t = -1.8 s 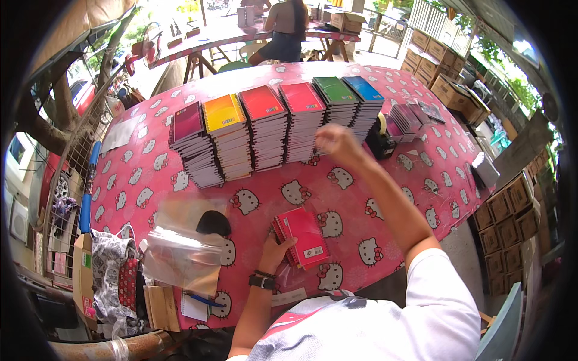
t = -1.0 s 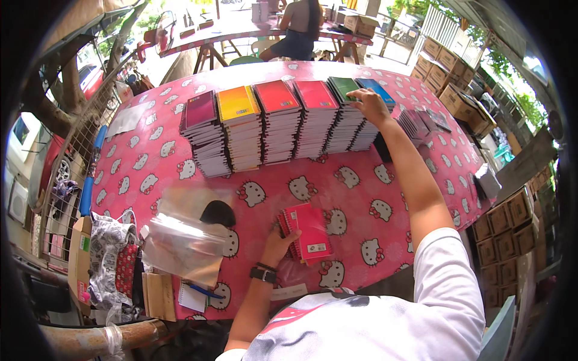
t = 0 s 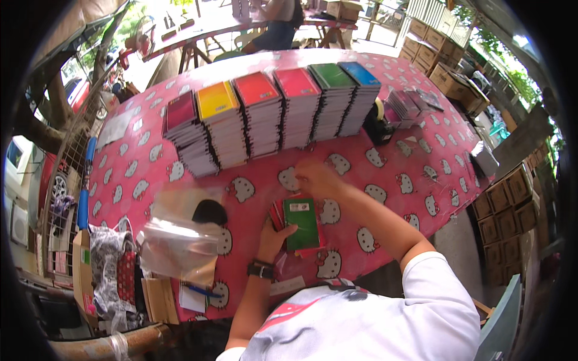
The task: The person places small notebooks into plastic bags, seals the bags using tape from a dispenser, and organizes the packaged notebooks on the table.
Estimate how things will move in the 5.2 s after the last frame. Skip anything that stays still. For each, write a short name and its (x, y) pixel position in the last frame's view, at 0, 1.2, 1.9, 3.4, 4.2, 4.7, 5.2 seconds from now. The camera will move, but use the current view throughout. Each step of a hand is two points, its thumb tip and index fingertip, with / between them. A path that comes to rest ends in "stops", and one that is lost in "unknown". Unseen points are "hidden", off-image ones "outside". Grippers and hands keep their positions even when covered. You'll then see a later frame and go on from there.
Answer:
stack of small spiral notebooks: (298, 226) (292, 226) (310, 224) (322, 207) (319, 207) (321, 209) (322, 210)
green spiral notebook: (301, 223) (286, 246) hidden hidden hidden hidden hidden
blue spiral notebook: (359, 74) (298, 221) (316, 240) (335, 203) (334, 202) (331, 206) (331, 206)
clear plastic wrapper: (300, 247) (300, 247) (300, 247) (300, 247) (351, 195) (344, 202) (334, 202)
left hand: (292, 225)/(283, 214) (293, 224)/(284, 213) (311, 243)/(293, 212) (326, 198)/(314, 200) (310, 202)/(299, 206) (315, 211)/(306, 208) (280, 222)/(265, 218)
right hand: (297, 175)/(293, 168) (306, 242)/(310, 217) (317, 242)/(317, 201) (353, 204)/(359, 188) (324, 228)/(318, 217) (333, 213)/(328, 195) (332, 217)/(327, 196)

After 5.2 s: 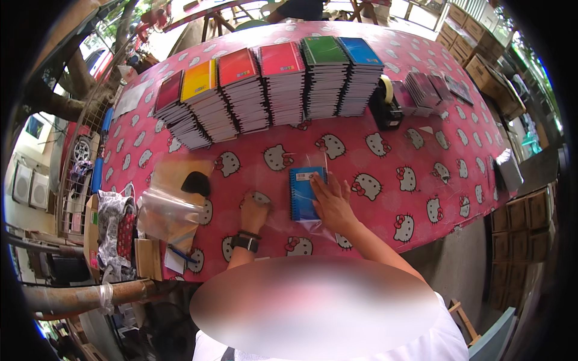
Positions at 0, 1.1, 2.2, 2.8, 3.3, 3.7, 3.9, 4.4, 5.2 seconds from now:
clear plastic wrapper: (304, 191) (319, 194) (318, 213) (304, 209) (300, 208) (307, 201) (308, 200) (311, 191) (317, 195)
left hand: (266, 198)/(254, 193) (290, 177)/(294, 166) (306, 212)/(301, 184) (309, 215)/(305, 183) (310, 213)/(303, 182) (313, 211)/(309, 180) (308, 212)/(303, 182) (312, 210)/(307, 178) (314, 208)/(307, 178)
right hand: (317, 203)/(315, 180) (303, 196)/(310, 194) (309, 225)/(306, 180) (322, 207)/(329, 167) (397, 106)/(401, 100) (377, 138)/(376, 135) (312, 185)/(318, 176) (330, 179)/(330, 174) (319, 176)/(319, 172)

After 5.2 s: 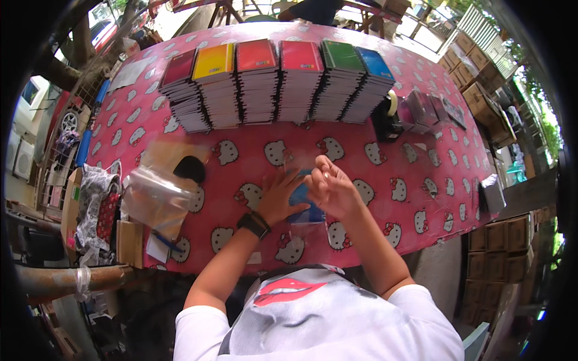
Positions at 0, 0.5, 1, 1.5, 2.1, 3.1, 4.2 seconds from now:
right hand: (328, 174)/(326, 171) (466, 353)/(437, 337) (400, 327)/(406, 312) (301, 200)/(313, 187) (334, 180)/(332, 179) (301, 201)/(309, 191) (414, 247)/(415, 257)

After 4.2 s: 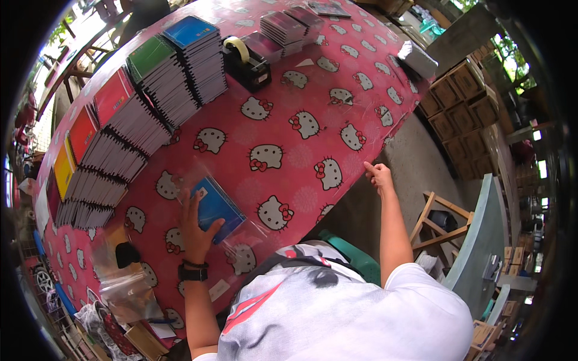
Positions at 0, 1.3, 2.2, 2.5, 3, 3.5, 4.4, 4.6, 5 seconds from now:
stack of small spiral notebooks: (214, 210) (220, 205) (211, 214) (204, 205) (213, 224) (209, 223) (203, 224) (206, 221) (215, 223)
clear plastic wrapper: (215, 210) (220, 205) (216, 219) (201, 202) (209, 221) (208, 221) (202, 222) (202, 217) (211, 219)
left hand: (223, 221)/(197, 192) (232, 219)/(203, 190) (214, 242)/(191, 221) (225, 227)/(187, 204) (217, 251)/(209, 249) (209, 260)/(199, 240) (210, 268)/(205, 241) (216, 259)/(213, 230) (225, 259)/(221, 232)
right hand: (365, 161)/(373, 169) (253, 96)/(256, 101) (247, 213)/(229, 193) (226, 215)/(208, 178) (211, 181)/(214, 171) (251, 209)/(227, 218) (252, 220)/(223, 235) (254, 225)/(222, 239) (246, 63)/(249, 58)

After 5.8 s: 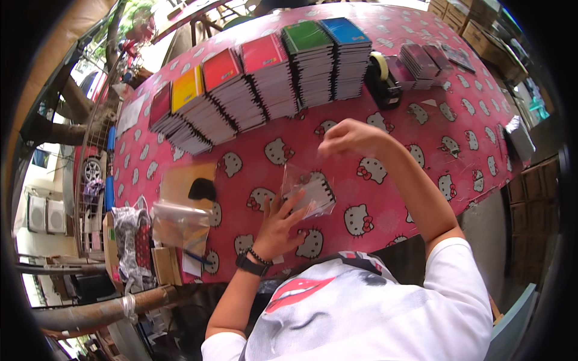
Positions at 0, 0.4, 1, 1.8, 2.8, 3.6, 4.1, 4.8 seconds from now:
stack of small spiral notebooks: (310, 196) (308, 196) (306, 198) (306, 207) (307, 206) (306, 204) (303, 196) (294, 207)
clear plastic wrapper: (308, 191) (306, 191) (303, 191) (305, 203) (307, 205) (307, 202) (303, 186) (293, 201)
left hand: (300, 236)/(310, 208) (300, 238)/(311, 206) (309, 215)/(279, 179) (299, 203)/(278, 184) (319, 233)/(316, 206) (310, 222)/(309, 185) (311, 217)/(272, 172) (279, 183)/(277, 161)
right hand: (322, 147)/(328, 152) (315, 198)/(326, 179) (311, 179)/(312, 177) (303, 199)/(309, 186) (382, 106)/(382, 112) (328, 173)/(336, 174) (326, 219)/(316, 180) (306, 164)/(307, 158)

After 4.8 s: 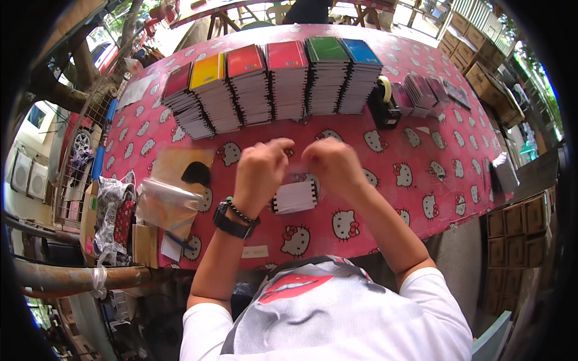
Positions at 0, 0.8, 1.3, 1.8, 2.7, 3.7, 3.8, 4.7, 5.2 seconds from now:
left hand: (284, 171)/(288, 149) (269, 225)/(278, 201) (272, 209)/(267, 201) (272, 223)/(299, 204) (275, 224)/(300, 205) (295, 187)/(293, 177) (296, 187)/(296, 177) (296, 189)/(296, 175) (292, 214)/(288, 179)
right hand: (312, 158)/(313, 153) (334, 217)/(307, 205) (335, 218)/(305, 206) (327, 226)/(294, 214) (377, 129)/(375, 133) (309, 182)/(309, 173) (306, 185)/(305, 176) (308, 156)/(304, 141) (307, 210)/(297, 189)

